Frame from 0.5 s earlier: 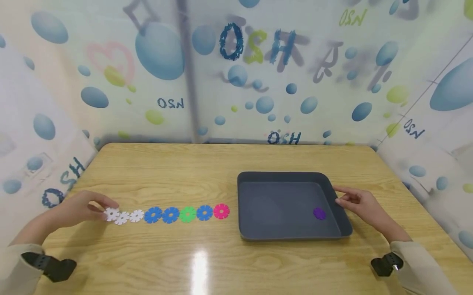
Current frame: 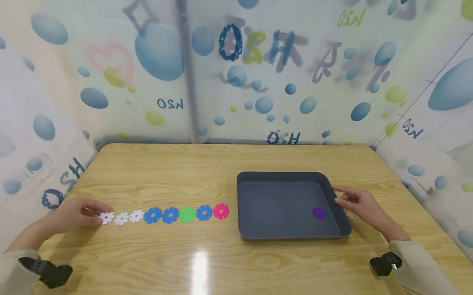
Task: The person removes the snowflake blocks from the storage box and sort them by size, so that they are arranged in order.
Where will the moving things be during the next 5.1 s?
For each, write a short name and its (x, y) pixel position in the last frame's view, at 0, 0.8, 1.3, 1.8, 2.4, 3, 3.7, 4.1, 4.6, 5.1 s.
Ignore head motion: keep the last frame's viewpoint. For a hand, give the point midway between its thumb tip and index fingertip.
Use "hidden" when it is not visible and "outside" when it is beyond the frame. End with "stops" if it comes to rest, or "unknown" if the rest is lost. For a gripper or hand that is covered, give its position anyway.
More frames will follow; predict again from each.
small purple snowflake block: (319, 213) (319, 213) (319, 213) (319, 213) (320, 216) (307, 207) (211, 192) (139, 206) (91, 218) (91, 217)
left hand: (103, 217) (125, 202) (228, 184) (299, 201) (314, 215) (303, 205) (207, 192) (135, 205) (85, 216) (85, 215)

